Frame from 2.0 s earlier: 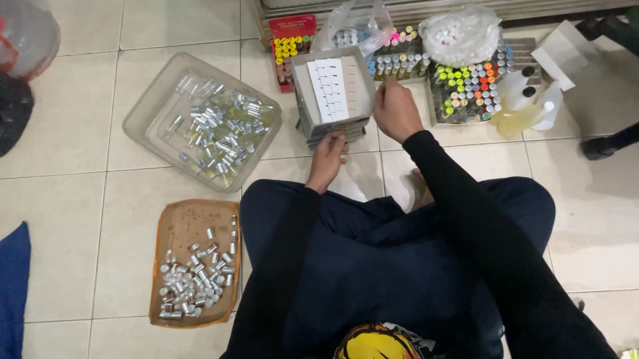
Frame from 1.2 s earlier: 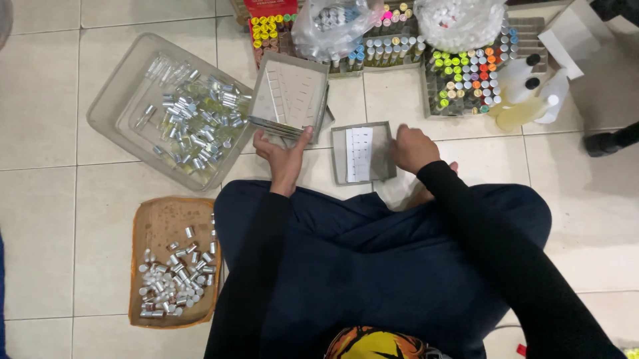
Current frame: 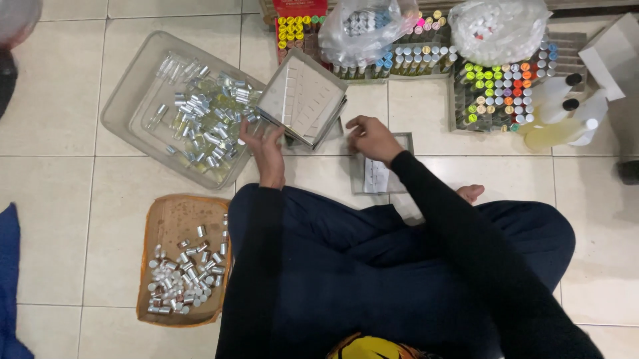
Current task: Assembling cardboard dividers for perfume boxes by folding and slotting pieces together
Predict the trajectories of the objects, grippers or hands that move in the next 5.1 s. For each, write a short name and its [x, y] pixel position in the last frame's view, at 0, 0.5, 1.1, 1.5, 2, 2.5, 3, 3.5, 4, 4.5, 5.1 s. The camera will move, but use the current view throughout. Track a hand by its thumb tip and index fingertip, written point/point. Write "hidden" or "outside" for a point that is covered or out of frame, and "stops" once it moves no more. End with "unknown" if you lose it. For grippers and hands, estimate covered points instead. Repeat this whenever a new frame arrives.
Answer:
shallow gray cardboard tray: [381, 168] [381, 168] [372, 156] stops
bunch of slotted cardboard strips: [376, 175] [381, 153] [386, 141] [388, 136] [363, 143] [368, 145] [360, 147] [359, 150] [367, 153] [374, 153] [375, 142]
slotted cardboard strip: hidden hidden hidden hidden hidden hidden [384, 142] [379, 151] [392, 138] [390, 138] [418, 126]
left hand: [284, 125]/[246, 119] [356, 180]/[360, 173] [352, 183]/[351, 173] [365, 159]/[360, 149] [365, 146]/[368, 142] [363, 146]/[368, 143] [361, 149]/[363, 146] [360, 148]/[366, 146] [364, 147]/[366, 146] [367, 150]/[361, 148] [368, 157]/[358, 149]
right hand: [353, 145]/[347, 129] [373, 167]/[396, 164] [381, 168]/[395, 150] [390, 157]/[392, 139] [365, 162]/[372, 147] [367, 167]/[375, 151] [387, 151]/[384, 144] [382, 157]/[382, 149] [367, 153]/[371, 149] [369, 153]/[376, 151] [393, 139]/[401, 141]

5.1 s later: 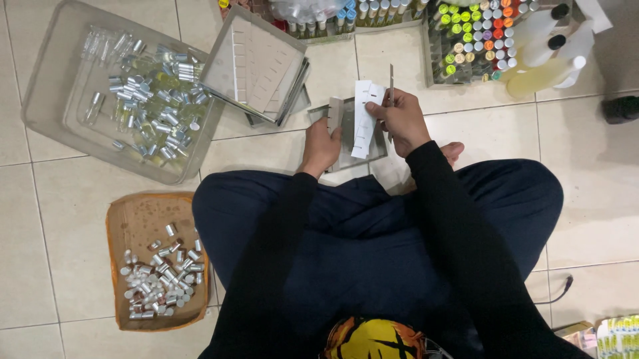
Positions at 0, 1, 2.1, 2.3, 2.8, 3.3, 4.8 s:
white slotted cardboard strip: [364, 119] [344, 123] [330, 106] [333, 107] [332, 107] [339, 108] [338, 110]
slotted cardboard strip: [391, 88] [384, 98] [365, 98] [364, 101] [361, 102] stops
left hand: [341, 128]/[329, 121] [359, 124]/[358, 119] [335, 111]/[336, 112] [335, 113]/[337, 113] [334, 112]/[337, 109] [338, 114]/[343, 111] [340, 117]/[344, 114]
right hand: [365, 106]/[374, 108] [355, 109]/[363, 103] [373, 106]/[366, 92] [369, 109]/[363, 94] [368, 112]/[361, 96] [366, 113]/[359, 98] [356, 103]/[358, 71]

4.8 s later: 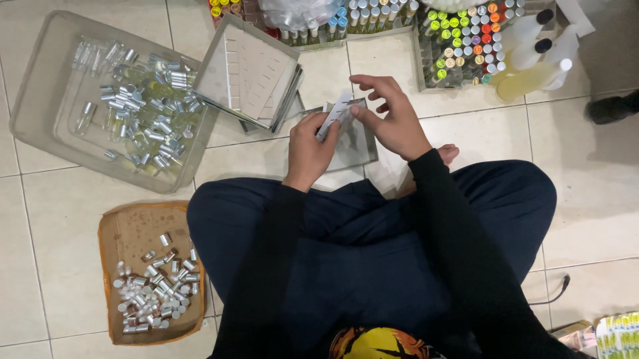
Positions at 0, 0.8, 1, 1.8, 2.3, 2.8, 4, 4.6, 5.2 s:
white slotted cardboard strip: [333, 115] [332, 115] [328, 112] [330, 111] [326, 115] [324, 114] [322, 116] stops
slotted cardboard strip: [351, 106] [346, 109] [342, 111] [341, 113] [340, 111] [339, 110] hidden hidden hidden
slotted cardboard strip: hidden [395, 109] [386, 114] [369, 122] [351, 133] [362, 123] [349, 123] [343, 116] [342, 113]
left hand: [335, 122]/[339, 118] [332, 119]/[335, 115] [327, 117]/[330, 109] [326, 117]/[331, 107] [326, 120]/[332, 112] stops
right hand: [351, 108]/[352, 76] [396, 73]/[378, 68] [381, 79]/[365, 80] [372, 100]/[366, 95] [346, 114]/[351, 99] [359, 108]/[365, 95] [351, 108]/[355, 96] [345, 119]/[345, 110] [345, 117]/[345, 107]

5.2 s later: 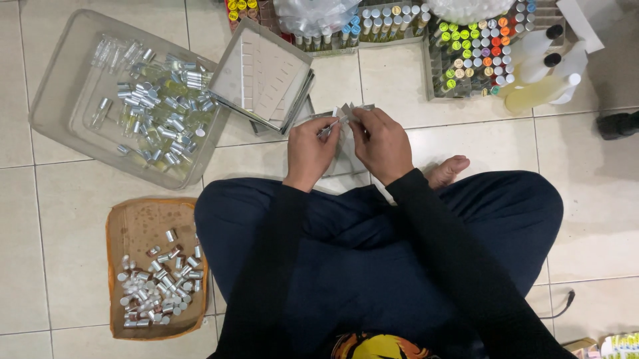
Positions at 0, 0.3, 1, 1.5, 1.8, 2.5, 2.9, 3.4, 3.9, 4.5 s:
white slotted cardboard strip: [330, 125] [330, 124] [313, 123] [302, 120] [308, 122] [307, 124] [308, 124] [310, 125] [312, 126] [316, 129]
slotted cardboard strip: hidden hidden [352, 110] [360, 102] [364, 101] [362, 101] [363, 101] [366, 101] [366, 103] [384, 109]
slotted cardboard strip: [351, 118] [351, 118] [356, 115] [354, 111] [360, 111] [359, 111] [361, 112] [363, 112] [365, 113] hidden
slotted cardboard strip: hidden hidden hidden hidden hidden [343, 139] [353, 139] [365, 123] [381, 140] [353, 118]
left hand: [337, 126]/[340, 120] [339, 126]/[342, 119] [317, 127]/[322, 119] [306, 125]/[305, 116] [313, 125]/[311, 116] [314, 125]/[312, 116] [316, 124]/[315, 116] [317, 125]/[316, 116] [320, 126]/[319, 117] [327, 127]/[328, 120]
right hand: [354, 122]/[354, 113] [354, 124]/[354, 111] [378, 94]/[369, 96] [429, 100]/[429, 93] [333, 152]/[347, 147] [331, 150]/[351, 144] [357, 147]/[360, 139] [360, 133]/[370, 134] [374, 154]/[386, 149] [363, 127]/[359, 110]

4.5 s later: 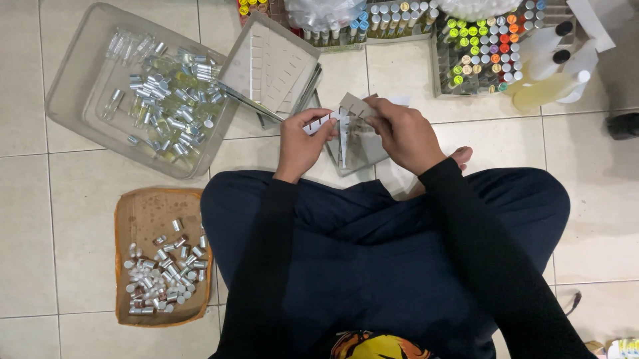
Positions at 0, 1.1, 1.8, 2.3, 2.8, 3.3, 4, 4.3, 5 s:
slotted cardboard strip: [391, 102] [393, 111] [389, 102] [384, 103] [377, 94] [370, 87] [372, 82] [372, 82] [367, 85]
slotted cardboard strip: hidden hidden [388, 111] [376, 111] [373, 103] [367, 97] stops
slotted cardboard strip: hidden hidden hidden hidden hidden hidden [361, 139] [365, 138] [379, 158]
left hand: [334, 119]/[335, 112] [336, 122]/[337, 114] [334, 118]/[333, 109] [332, 118]/[330, 111] [327, 113]/[324, 107] stops
right hand: [369, 119]/[366, 103] [363, 129]/[349, 102] [361, 134]/[356, 96] [357, 129]/[346, 112] [394, 112]/[392, 112] [346, 159]/[346, 143] [363, 159]/[365, 135] [371, 151]/[374, 125] [391, 176]/[390, 166]

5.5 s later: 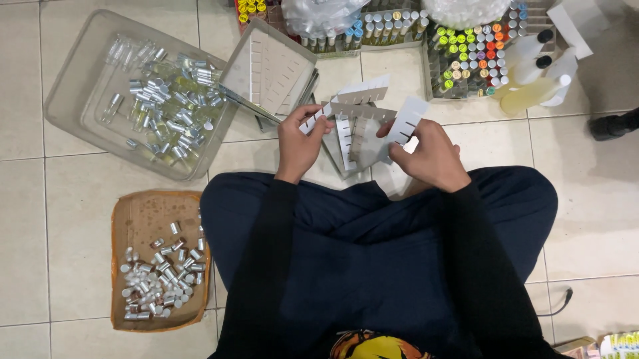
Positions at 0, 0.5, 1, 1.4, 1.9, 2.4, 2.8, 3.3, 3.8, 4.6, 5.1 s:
slotted cardboard strip: [363, 86] [367, 88] [367, 90] [368, 93] [374, 96] [373, 99] [369, 91] [363, 86] [362, 84] [363, 94] [363, 94]
slotted cardboard strip: [362, 112] hidden hidden hidden [362, 109] [356, 106] [351, 104] [347, 100] [346, 99] [347, 107] [347, 110]
slotted cardboard strip: [401, 130] [351, 109] [340, 112] [341, 116] [344, 120] [352, 128] [352, 122] [351, 119] [350, 118] [356, 120] [349, 116]
slotted cardboard strip: hidden hidden hidden hidden hidden hidden [356, 145] [354, 142] [365, 146] [338, 116] [331, 124]
left hand: [322, 118]/[324, 108] [325, 117]/[326, 108] [326, 119]/[321, 111] [328, 120]/[322, 117] [324, 117]/[320, 118] [324, 115]/[319, 116] [320, 113]/[315, 114] [317, 110]/[312, 112] [317, 111]/[314, 111] [313, 121]/[315, 110] [309, 126]/[310, 106]
right hand: [389, 146]/[383, 133] [355, 124]/[366, 103] [352, 127]/[350, 116] [350, 129]/[349, 120] [352, 131]/[349, 123] [365, 134]/[364, 114] [372, 161]/[376, 160] [349, 148]/[360, 145] [361, 143]/[369, 144] [358, 128]/[355, 122] [349, 137]/[346, 130]

